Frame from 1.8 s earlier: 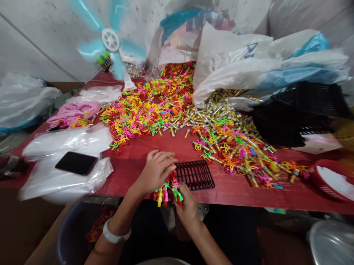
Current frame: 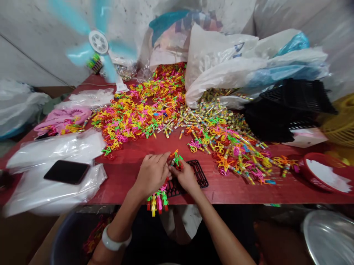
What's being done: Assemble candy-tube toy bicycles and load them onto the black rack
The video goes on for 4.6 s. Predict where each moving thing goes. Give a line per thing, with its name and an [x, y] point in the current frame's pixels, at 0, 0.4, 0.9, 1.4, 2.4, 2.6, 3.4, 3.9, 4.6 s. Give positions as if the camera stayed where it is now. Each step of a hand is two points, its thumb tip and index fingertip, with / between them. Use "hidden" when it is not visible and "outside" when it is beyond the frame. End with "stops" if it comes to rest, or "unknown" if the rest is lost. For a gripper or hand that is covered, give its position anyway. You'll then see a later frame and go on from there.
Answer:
black slotted plastic rack: [183, 179] [183, 178] [185, 177] [179, 178] [174, 179] [180, 178] stops
green toy bicycle with dark red wheels: [176, 160] [175, 163] [168, 169] [166, 167] hidden hidden hidden hidden hidden
pink toy bicycle with blue wheel: hidden hidden hidden hidden [189, 171] [192, 184] [170, 203] [171, 201] [169, 200]
left hand: [166, 165]/[172, 154] [169, 164]/[173, 152] [175, 168]/[173, 157] [172, 165]/[171, 159] [177, 165]/[181, 164] [174, 171]/[179, 169] [173, 183]/[175, 179] [177, 183]/[177, 169] [176, 160]/[180, 153]
right hand: [168, 167]/[170, 167] [170, 167]/[168, 168] [171, 172]/[163, 170] [200, 154]/[201, 151] [180, 177]/[185, 175] [178, 185]/[180, 182] [178, 185]/[172, 186] [199, 156]/[203, 159] [182, 174]/[181, 171]

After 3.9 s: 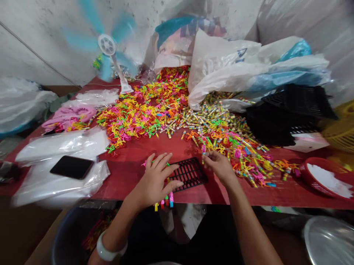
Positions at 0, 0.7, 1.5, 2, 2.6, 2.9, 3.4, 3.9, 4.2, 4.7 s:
green toy bicycle with red wheels: [167, 200] [165, 196] [164, 196] [164, 199] [164, 198] [165, 194] [165, 195] [163, 194] stops
green toy bicycle with orange and pink wheels: hidden [190, 170] [169, 165] [167, 167] [168, 166] hidden hidden hidden hidden hidden
green toy bicycle with red wheels: hidden [180, 144] [180, 144] [180, 144] [179, 144] [186, 150] [188, 172] [180, 188] [178, 189] [174, 193]
left hand: [178, 181]/[178, 168] [177, 159]/[181, 152] [177, 165]/[173, 154] [177, 168]/[170, 152] [178, 168]/[172, 156] [175, 157]/[173, 147] [178, 168]/[181, 165] [168, 168]/[173, 165] [170, 170]/[174, 164] [176, 180]/[171, 179]
right hand: [200, 156]/[203, 160] [183, 173]/[181, 170] [173, 169]/[165, 165] [172, 170]/[166, 169] [183, 150]/[183, 149] [183, 159]/[185, 165] [181, 180]/[181, 180] [172, 188]/[170, 184] [177, 194]/[167, 186] [176, 195]/[165, 184]

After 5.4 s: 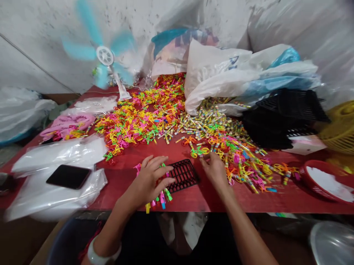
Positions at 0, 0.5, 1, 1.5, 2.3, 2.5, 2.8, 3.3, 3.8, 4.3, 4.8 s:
green toy bicycle with yellow wheels: [199, 152] [183, 166] [170, 163] [167, 169] hidden hidden hidden hidden hidden hidden hidden
orange toy bicycle with red wheels: [190, 141] [190, 141] [190, 141] [190, 140] [184, 173] [193, 173] [190, 180] [193, 185] [174, 198] stops
left hand: [171, 179]/[173, 170] [171, 162]/[174, 158] [171, 164]/[169, 155] [173, 167]/[170, 165] [173, 163]/[178, 162] [172, 165]/[178, 164] [172, 177]/[178, 171] [171, 177]/[175, 169] [174, 180]/[176, 170] [174, 179]/[178, 171] [174, 179]/[178, 173]
right hand: [200, 159]/[200, 159] [175, 172]/[180, 170] [171, 170]/[166, 168] [192, 147]/[192, 147] [173, 182]/[176, 181] [180, 179]/[180, 181] [182, 189]/[181, 185] [183, 187]/[183, 183] [176, 199]/[167, 186] [173, 195]/[165, 190] [239, 161]/[240, 164]

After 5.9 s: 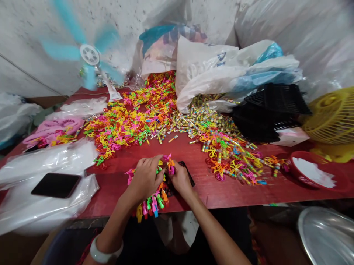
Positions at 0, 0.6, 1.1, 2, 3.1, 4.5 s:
green toy bicycle with yellow wheels: hidden hidden [215, 134] [182, 160] [172, 198] [170, 197]
left hand: [163, 169]/[164, 156] [165, 170]/[168, 163] [165, 169]/[169, 164] [168, 164]/[171, 155] [174, 188]/[174, 170] [172, 177]/[171, 162]
right hand: [167, 169]/[164, 168] [171, 170]/[163, 166] [214, 133]/[217, 135] [179, 170]/[176, 172] [175, 196]/[166, 191] [213, 146]/[214, 146]

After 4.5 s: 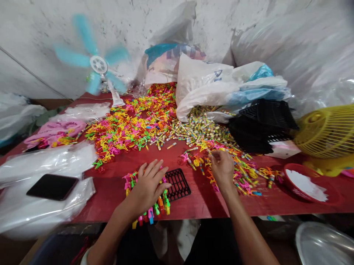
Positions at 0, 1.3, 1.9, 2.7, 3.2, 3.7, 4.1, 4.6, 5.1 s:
pink toy bicycle with blue wheel: [150, 216] [151, 214] [150, 215] [152, 219] [150, 221] [149, 223] [147, 218] stops
orange toy bicycle with red wheels: [161, 204] [161, 203] [160, 203] hidden hidden hidden [157, 209] stops
green toy bicycle with yellow wheels: [166, 204] [167, 204] [166, 204] [167, 205] [166, 207] [164, 208] stops
yellow toy bicycle: [212, 154] [166, 174] [164, 173] hidden hidden hidden hidden hidden hidden
pink toy bicycle with yellow wheels: hidden [197, 161] [195, 160] [176, 198] [171, 203] [169, 207] stops
pink toy bicycle with red wheels: [184, 158] [184, 158] [184, 158] [184, 158] [184, 158] [180, 162] [181, 172] [178, 172] hidden
left hand: [169, 184]/[169, 169] [175, 174]/[171, 163] [171, 174]/[169, 162] [165, 190]/[172, 178] [171, 196]/[173, 185] [167, 192]/[167, 192] [173, 176]/[171, 164] [174, 175]/[173, 161] [175, 174]/[174, 166]
right hand: [210, 154]/[210, 154] [169, 176]/[163, 178] [200, 166]/[199, 166] [175, 202]/[169, 198] [171, 205]/[163, 196] [187, 166]/[187, 166] [173, 176]/[172, 172] [172, 180]/[171, 178] [212, 162]/[210, 161]

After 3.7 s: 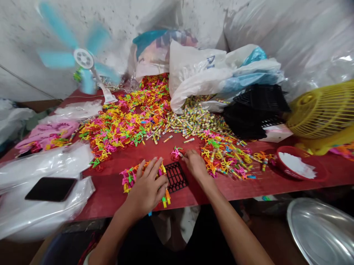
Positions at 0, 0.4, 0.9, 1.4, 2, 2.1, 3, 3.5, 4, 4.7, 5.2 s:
green toy bicycle with yellow wheels: [164, 199] [163, 200] [162, 200] [163, 198] [162, 200] [162, 201] [162, 201] [163, 201] [163, 200] [161, 206] hidden
pink toy bicycle with red wheels: [176, 153] [177, 163] [175, 163] hidden hidden hidden hidden hidden hidden hidden hidden
toy bicycle with green wheels: hidden hidden hidden hidden [192, 143] [192, 143] [192, 143] [192, 143] [189, 169] [174, 199] [165, 197]
left hand: [166, 183]/[166, 184] [171, 167]/[169, 156] [172, 166]/[170, 153] [173, 166]/[172, 158] [173, 166]/[172, 158] [172, 166]/[172, 158] [172, 166]/[173, 158] [172, 166]/[173, 158] [173, 170]/[174, 160] [169, 175]/[174, 169] [168, 176]/[169, 173]
right hand: [185, 157]/[185, 157] [171, 167]/[171, 164] [171, 172]/[169, 170] [209, 151]/[207, 151] [206, 142]/[202, 140] [201, 139]/[198, 137] [187, 141]/[184, 139] [183, 146]/[181, 148] [178, 176]/[181, 174] [173, 203]/[165, 195] [206, 161]/[195, 160]

